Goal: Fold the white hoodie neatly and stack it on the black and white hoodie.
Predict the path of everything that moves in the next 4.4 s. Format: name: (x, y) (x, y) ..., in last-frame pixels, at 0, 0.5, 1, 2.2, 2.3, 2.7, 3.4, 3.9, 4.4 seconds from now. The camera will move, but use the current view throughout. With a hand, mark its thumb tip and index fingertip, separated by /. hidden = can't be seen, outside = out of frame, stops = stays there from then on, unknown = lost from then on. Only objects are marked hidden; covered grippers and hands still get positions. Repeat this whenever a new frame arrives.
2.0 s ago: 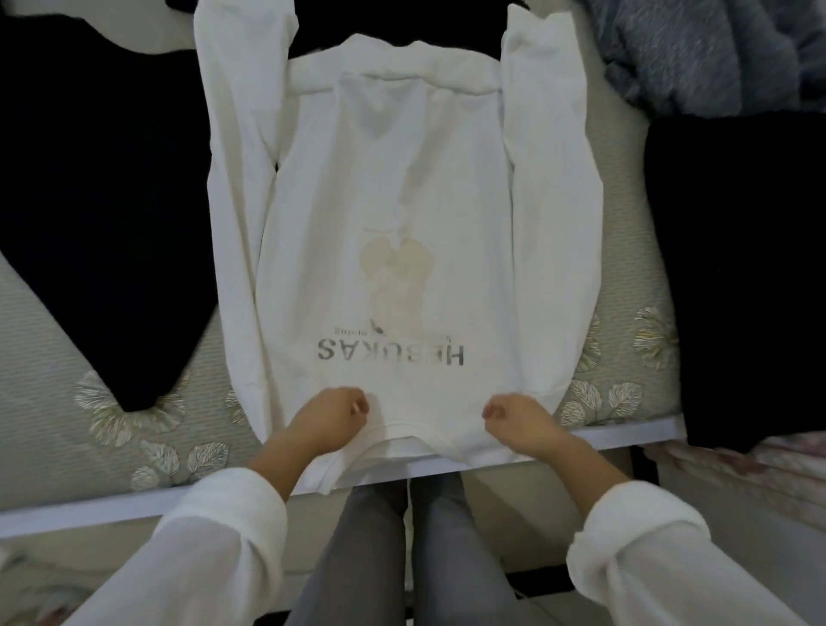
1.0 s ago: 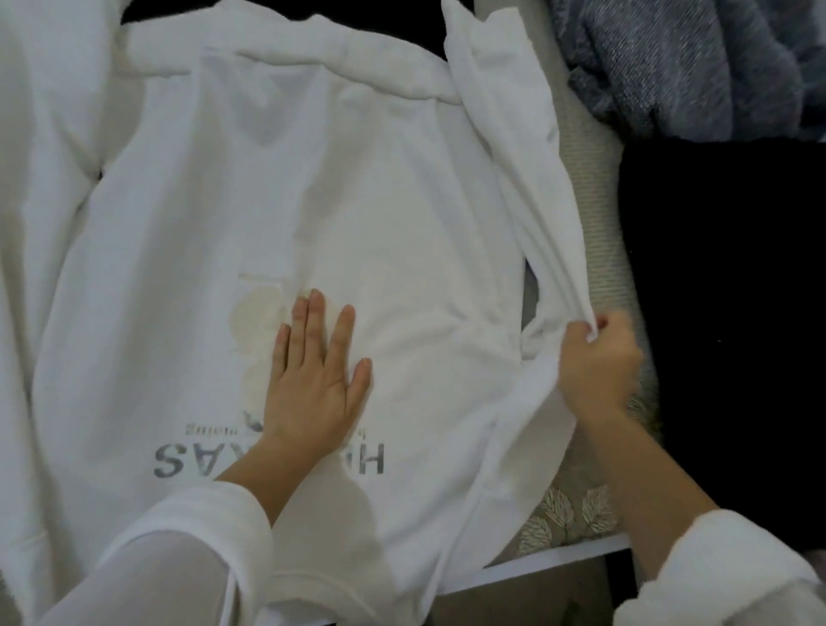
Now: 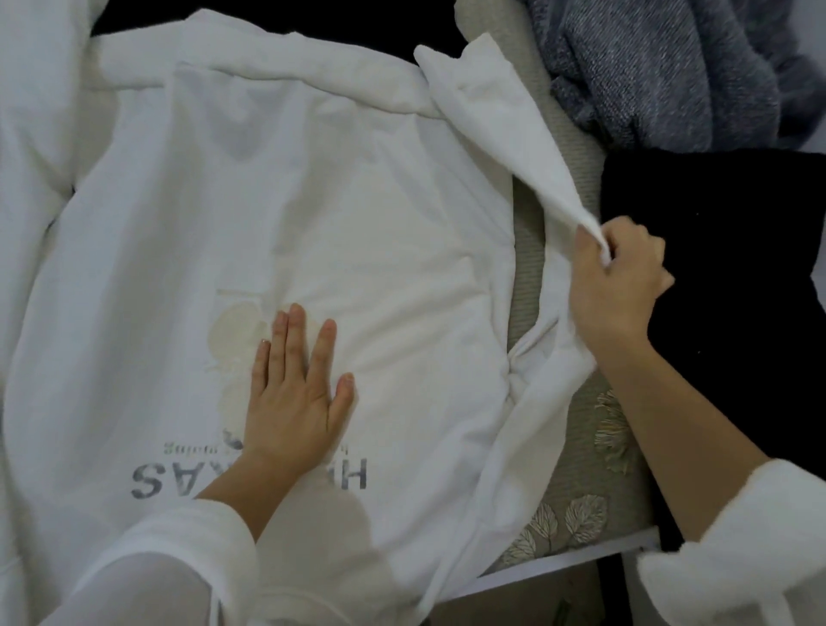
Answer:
white printed hoodie: (265, 310) (260, 322) (266, 330) (256, 354) (257, 358) (262, 355) (268, 356) (266, 352) (301, 330)
left hand: (345, 373)/(324, 318) (344, 288)/(375, 318) (411, 153)/(408, 141) (454, 457)/(467, 461) (465, 449)/(465, 447) (465, 493)/(481, 450) (510, 575)/(501, 572) (439, 523)/(444, 550) (159, 242)/(167, 246)
right hand: (585, 228)/(586, 254) (428, 368)/(437, 392) (462, 410)/(513, 358) (506, 369)/(498, 343) (505, 353)/(490, 341) (488, 327)/(495, 344) (502, 393)/(506, 366) (467, 409)/(474, 392) (312, 295)/(317, 248)

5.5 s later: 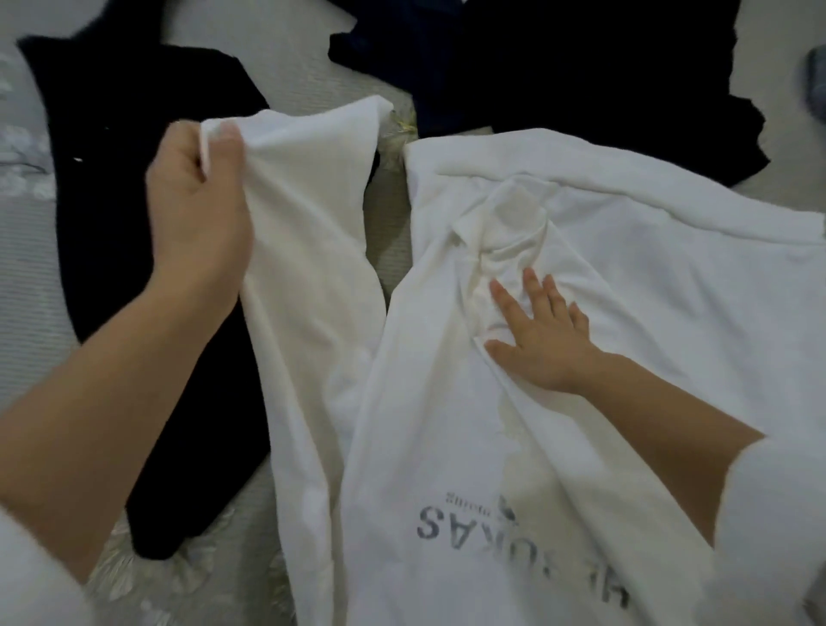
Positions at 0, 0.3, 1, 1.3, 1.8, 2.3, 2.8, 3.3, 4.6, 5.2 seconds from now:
white printed hoodie: (516, 400) (546, 410) (559, 424) (569, 426) (620, 461) (601, 423) (607, 430) (602, 405) (595, 371) (568, 443)
left hand: (224, 116)/(238, 153) (528, 307)/(508, 312) (398, 489)/(373, 400) (391, 482)/(399, 423) (353, 517)/(373, 495) (412, 606)/(470, 517) (489, 544)/(483, 483) (418, 248)/(401, 235) (470, 341)/(457, 287) (426, 513)/(433, 437)
right hand: (487, 337)/(493, 280) (593, 285)/(575, 285) (607, 334)/(588, 318) (773, 307)/(751, 301) outside/(825, 242) (740, 385)/(753, 379) (658, 377)/(709, 321) (591, 312)/(601, 275) (659, 375)/(677, 324) (669, 620)/(681, 554)

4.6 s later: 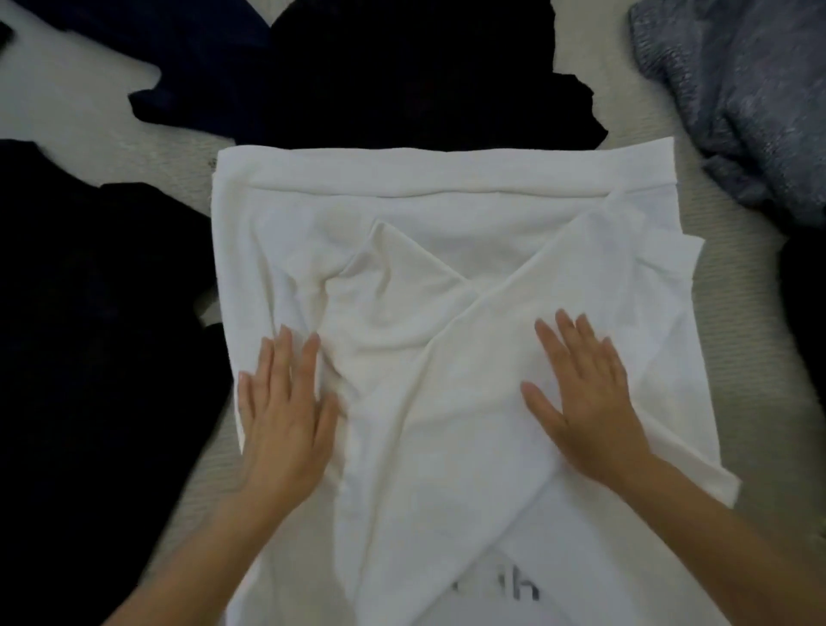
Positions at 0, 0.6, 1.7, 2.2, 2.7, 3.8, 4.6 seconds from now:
white printed hoodie: (465, 394) (448, 477) (466, 490) (495, 576) outside (473, 488) (484, 479)
left hand: (331, 394)/(313, 338) (316, 589)/(307, 508) outside outside outside (312, 409)/(283, 356) (262, 532)/(214, 501)
right hand: (529, 381)/(541, 323) outside/(588, 555) outside outside outside (611, 355)/(626, 311) (586, 501)/(589, 441)

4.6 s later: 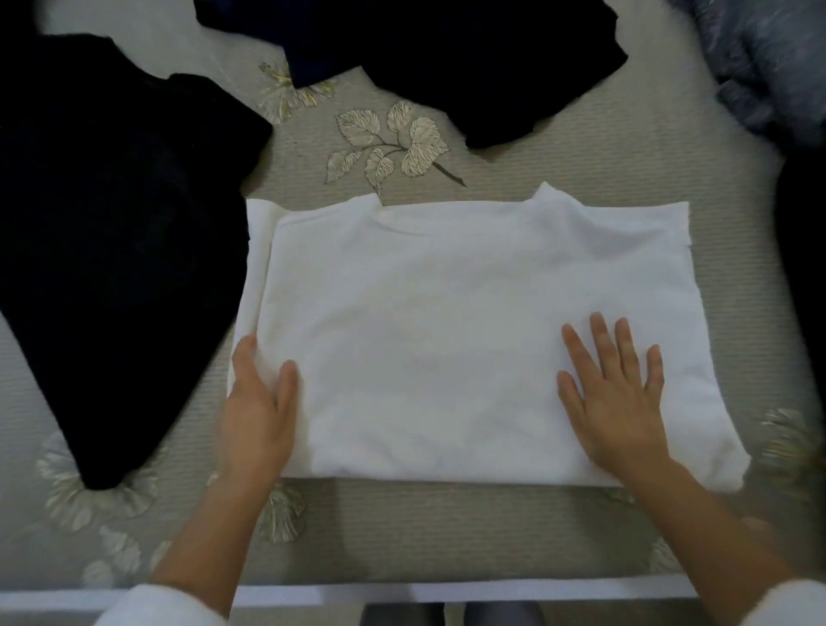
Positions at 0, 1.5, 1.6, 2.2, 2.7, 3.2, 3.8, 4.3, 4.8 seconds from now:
white printed hoodie: (478, 342) (418, 363) (382, 365) (356, 357) (298, 363) (318, 357) (325, 409) (302, 438) (279, 450)
left hand: (289, 361)/(252, 336) (446, 379)/(491, 382) (380, 373)/(450, 371) (360, 446)/(354, 387) (251, 460)/(284, 433) (236, 425)/(217, 412) (183, 410)/(189, 405) (164, 475)/(157, 477) (197, 511)/(199, 562)
right hand: (565, 372)/(574, 328) (542, 355)/(530, 322) (478, 343)/(477, 318) (326, 281)/(384, 250) (288, 222)/(313, 226) (363, 261)/(372, 227) (436, 433)/(448, 441) (274, 382)/(274, 393) (132, 381)/(152, 386)

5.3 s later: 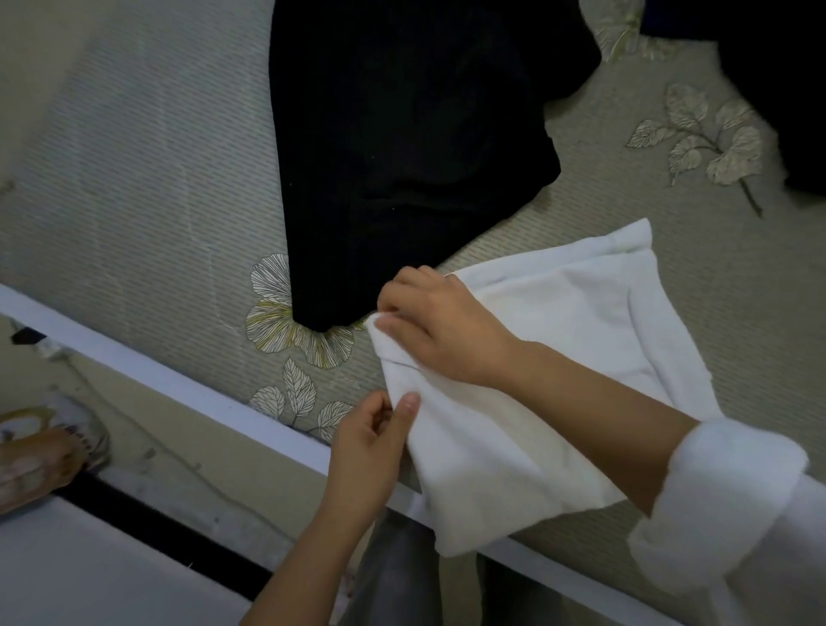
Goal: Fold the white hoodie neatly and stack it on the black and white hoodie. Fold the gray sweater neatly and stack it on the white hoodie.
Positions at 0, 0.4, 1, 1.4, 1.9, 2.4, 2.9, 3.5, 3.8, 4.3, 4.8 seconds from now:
white printed hoodie: (536, 387) (540, 386) (512, 378) (515, 374) (514, 382) (605, 434) outside outside outside outside outside
left hand: (417, 396)/(408, 423) (411, 378)/(406, 393) (422, 350)/(366, 321) (465, 354)/(452, 303) (425, 401)/(415, 396) (546, 423)/(541, 402) outside outside outside outside outside
right hand: (380, 312)/(391, 316) (425, 269)/(429, 243) (600, 285)/(613, 253) (572, 303)/(581, 250) (649, 337)/(667, 335) (825, 540)/outside outside outside outside outside outside

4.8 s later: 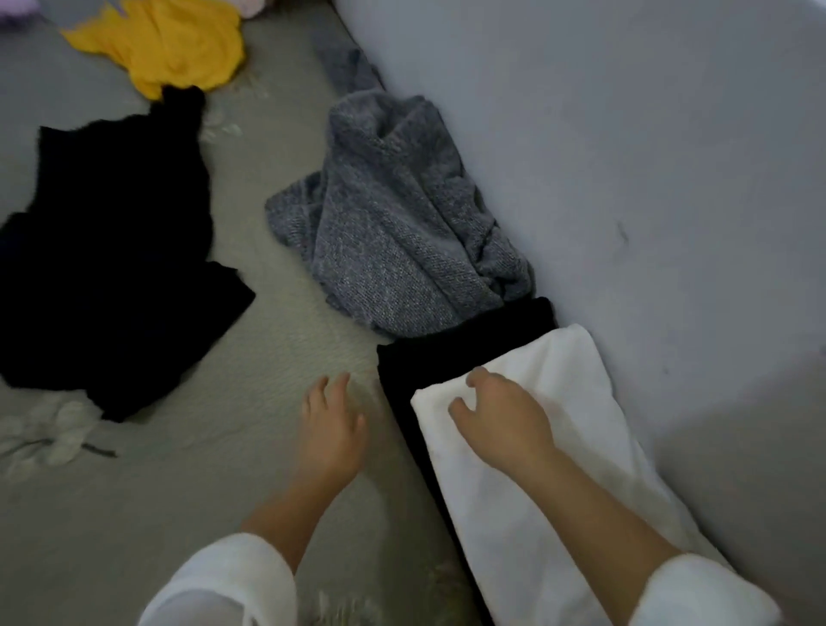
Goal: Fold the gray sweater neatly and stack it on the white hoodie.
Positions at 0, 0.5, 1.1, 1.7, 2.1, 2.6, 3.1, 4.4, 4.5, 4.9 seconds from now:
gray knit sweater: (394, 213) (394, 215) (256, 219) outside outside outside outside hidden hidden outside
left hand: (356, 407)/(341, 369) (304, 431)/(267, 397) (189, 417)/(120, 366) unknown
right hand: (456, 390)/(467, 380) (387, 318)/(398, 279) (144, 116)/(85, 117) unknown

